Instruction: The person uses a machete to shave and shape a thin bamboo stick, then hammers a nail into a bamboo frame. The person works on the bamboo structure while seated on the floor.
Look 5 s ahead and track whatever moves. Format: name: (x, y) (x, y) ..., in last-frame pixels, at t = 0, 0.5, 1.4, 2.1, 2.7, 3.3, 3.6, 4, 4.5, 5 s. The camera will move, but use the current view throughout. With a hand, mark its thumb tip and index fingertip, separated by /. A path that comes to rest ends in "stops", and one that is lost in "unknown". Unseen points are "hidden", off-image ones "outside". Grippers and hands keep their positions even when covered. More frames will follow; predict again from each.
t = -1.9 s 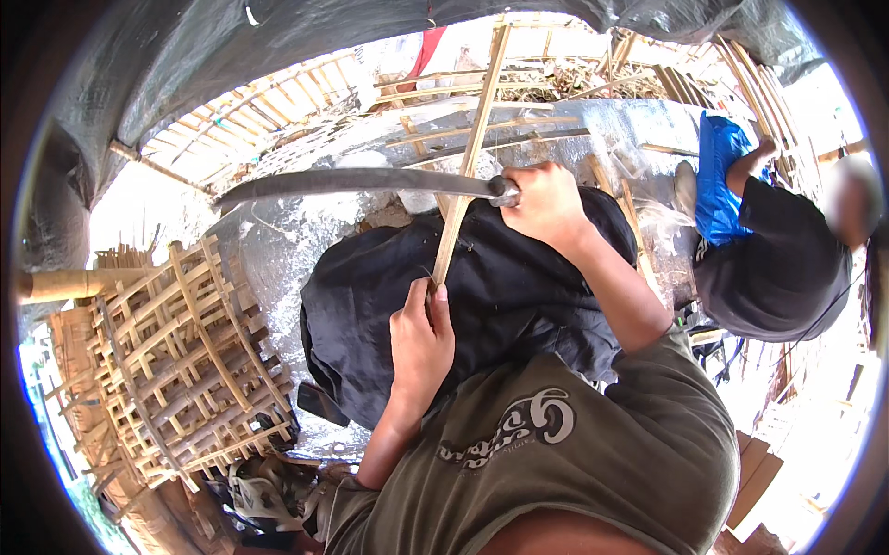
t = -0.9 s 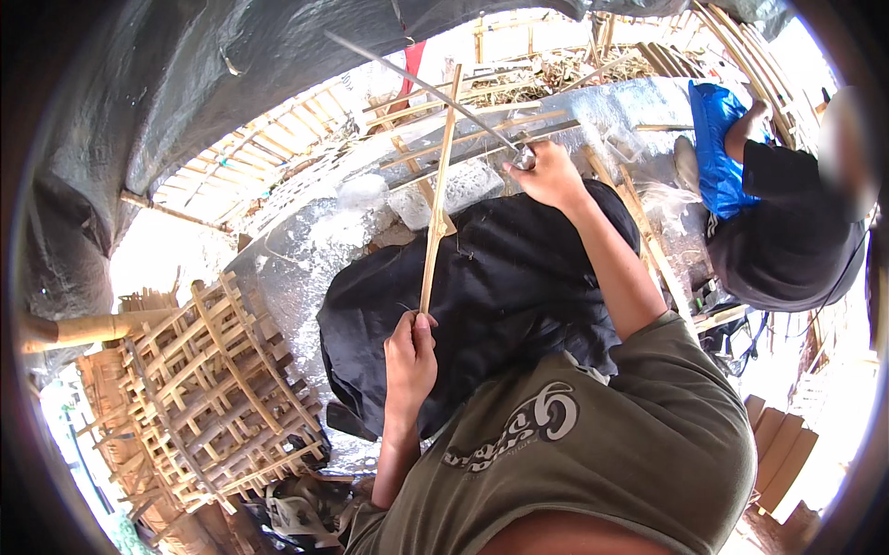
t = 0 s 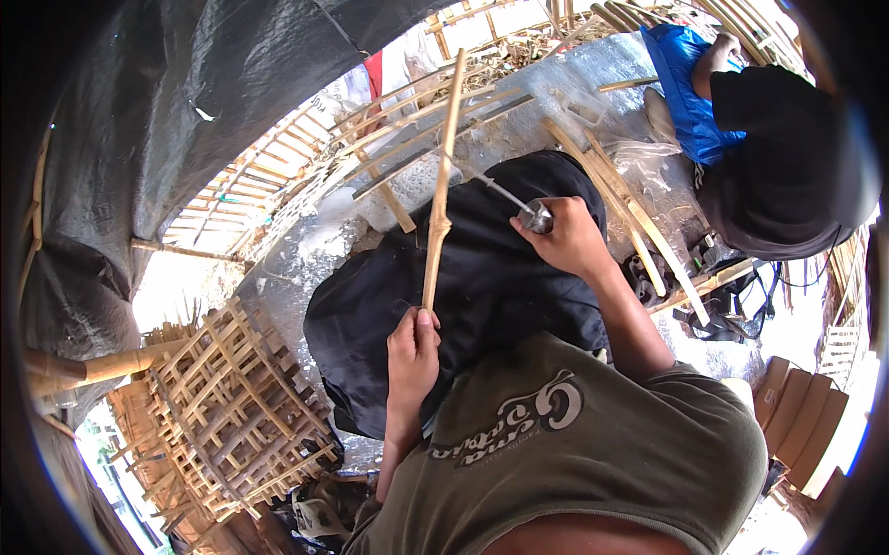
machete: (486, 180) (434, 225) (563, 128) (494, 228) (491, 245) (538, 115) (559, 93) (560, 82) (508, 110) (479, 131)
thin bamboo stick with a knot: (440, 205) (495, 209) (436, 206) (373, 213) (380, 216) (402, 218) (432, 224) (448, 234) (456, 234) (472, 227)
left hand: (425, 312)/(435, 325) (468, 314)/(466, 325) (423, 306)/(431, 310) (373, 304)/(383, 302) (377, 304)/(386, 301) (387, 306)/(394, 313) (396, 310)/(398, 318) (400, 316)/(400, 318) (405, 317)/(401, 316) (416, 312)/(410, 308)
right hand: (517, 221)/(530, 221) (534, 238)/(534, 231) (599, 240)/(604, 240) (600, 315)/(606, 311) (595, 322)/(598, 313) (598, 236)/(604, 238) (593, 192)/(601, 194) (595, 189)/(601, 189) (568, 224)/(581, 225) (549, 229)/(562, 229)

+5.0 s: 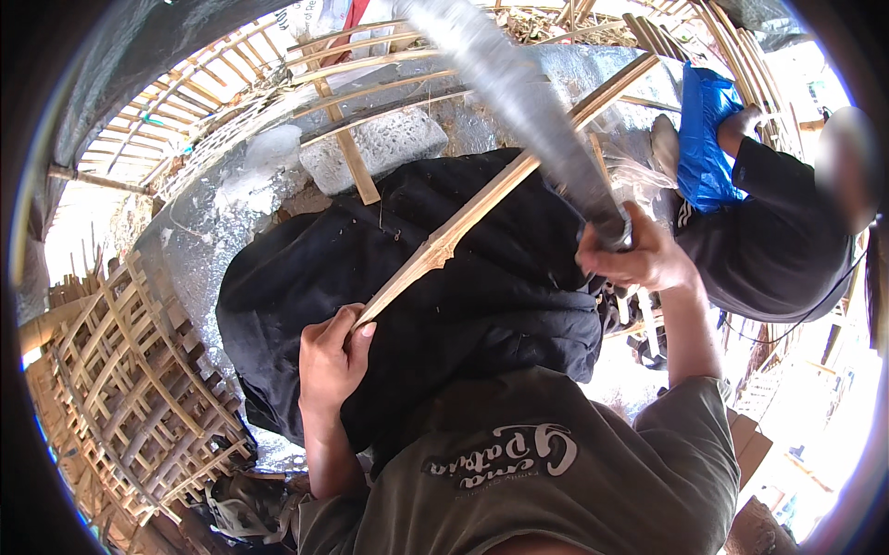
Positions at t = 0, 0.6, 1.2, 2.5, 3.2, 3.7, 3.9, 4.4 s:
machete: (525, 104) (481, 108) (443, 129) (429, 151) (427, 151) (401, 179) (476, 107) (363, 97)
thin bamboo stick with a knot: (464, 219) (460, 211) (476, 208) (483, 210) (475, 200) (477, 173) (406, 155) (343, 115)
left hand: (371, 321)/(364, 314) (367, 319)/(358, 312) (384, 316)/(377, 310) (393, 311)/(381, 299) (398, 308)/(387, 299) (396, 296)/(384, 291) (341, 280)/(333, 279) (317, 243)/(316, 241)
right hand: (583, 260)/(591, 260) (546, 266)/(555, 268) (531, 284)/(534, 283) (512, 285)/(519, 288) (503, 284)/(514, 286) (488, 293)/(499, 294) (509, 243)/(517, 252) (444, 226)/(470, 232)

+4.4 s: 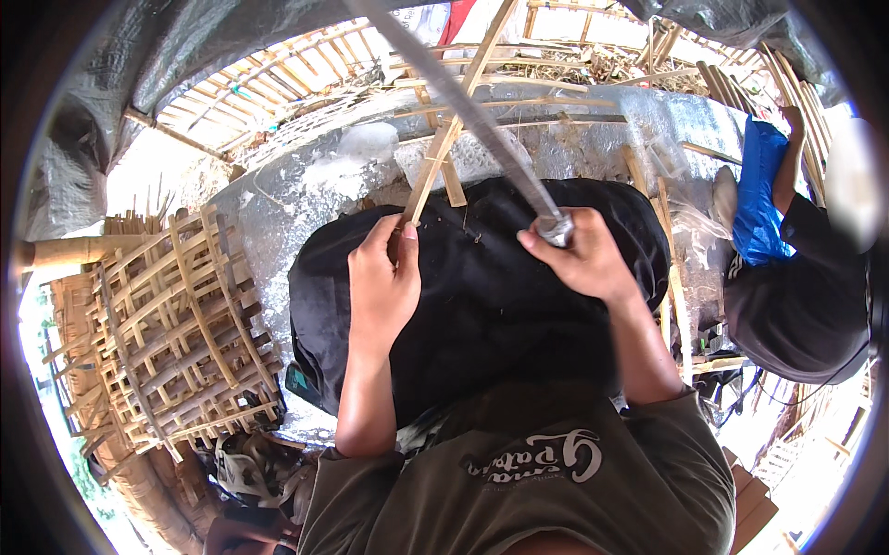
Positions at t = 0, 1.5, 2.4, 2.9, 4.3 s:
machete: (469, 111) (405, 141) (455, 90) (397, 182) (495, 35)
thin bamboo stick with a knot: (451, 122) (398, 155) (430, 164) (460, 172) (446, 162)
left hand: (412, 226)/(409, 225) (425, 250)/(429, 238) (413, 279)/(424, 306) (425, 285)/(423, 310) (425, 284)/(431, 312)
right hand: (524, 235)/(544, 244) (490, 222)/(491, 210) (497, 209)/(511, 214) (518, 213)/(522, 204) (589, 110)/(594, 105)

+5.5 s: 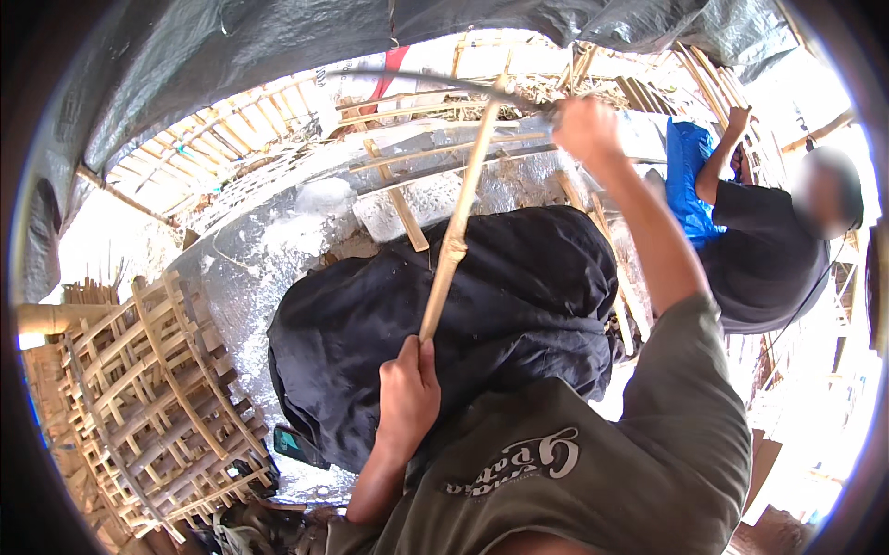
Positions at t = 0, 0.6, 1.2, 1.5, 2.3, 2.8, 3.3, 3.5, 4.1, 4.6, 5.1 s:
machete: (456, 82) (413, 160) (571, 58) (428, 132) (397, 178) (564, 41) (378, 182) (378, 179) (578, 118) (429, 153) (527, 72)
thin bamboo stick with a knot: (458, 222) (457, 201) (442, 213) (444, 213) (442, 198) (391, 196) (425, 210) (422, 197) (406, 221) (456, 241) (423, 241)
left hand: (433, 329)/(427, 346) (427, 315)/(424, 333) (414, 333)/(410, 346) (422, 324)/(427, 347) (428, 311)/(437, 349) (388, 296)/(399, 331) (412, 303)/(423, 345) (405, 298)/(415, 337) (386, 322)/(392, 359) (432, 331)/(436, 367) (413, 346)/(425, 361)
right hand: (557, 136)/(554, 123) (531, 168)/(529, 153) (600, 100)/(604, 97) (541, 164)/(537, 156) (519, 165)/(517, 149) (580, 89)/(592, 92) (495, 183)/(497, 168) (499, 158)/(503, 143) (589, 149)/(601, 153) (537, 199)/(538, 192) (561, 163)/(575, 168)

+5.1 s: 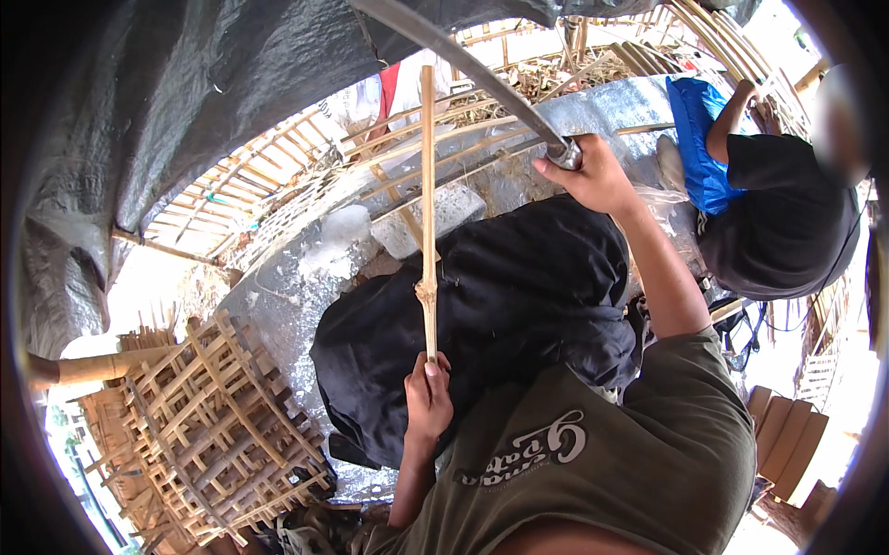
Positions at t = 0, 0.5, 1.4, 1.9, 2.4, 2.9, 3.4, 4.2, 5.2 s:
machete: (486, 79) (530, 71) (605, 132) (646, 248) (611, 236) (621, 228) (601, 189) stops
thin bamboo stick with a knot: (428, 261) (454, 280) (453, 261) (400, 224) (423, 229) (449, 225) (456, 194) (472, 198) (469, 200)
left hand: (430, 357)/(446, 368) (433, 369)/(451, 381) (433, 352)/(437, 361) (399, 320)/(400, 329) (416, 328)/(413, 336) (430, 315)/(425, 324) (407, 259)/(400, 254) (390, 208)/(383, 202) (424, 240)/(398, 220)
right hand: (536, 164)/(554, 164) (559, 160)/(569, 150) (622, 214)/(635, 218) (656, 295)/(664, 297) (626, 282)/(637, 283) (641, 272)/(653, 274) (652, 243)/(667, 229) (487, 194)/(480, 192) (503, 194)/(490, 188)

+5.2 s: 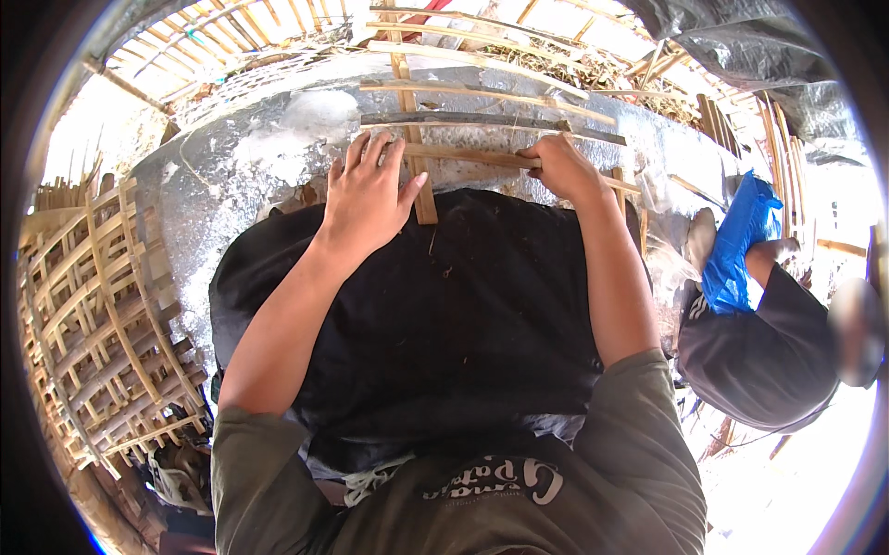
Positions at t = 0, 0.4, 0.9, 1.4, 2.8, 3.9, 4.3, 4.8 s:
left hand: (419, 182)/(397, 138) (427, 188)/(387, 135) (427, 198)/(390, 142) (425, 201)/(387, 145) (425, 199)/(388, 148) (411, 198)/(435, 153) (448, 196)/(438, 153) (460, 201)/(440, 155)
right hand: (534, 171)/(522, 155) (537, 164)/(517, 152) (531, 165)/(517, 148) (536, 160)/(515, 151) (530, 164)/(513, 148) (521, 152)/(509, 152) (528, 153)/(513, 149) (531, 156)/(512, 147)

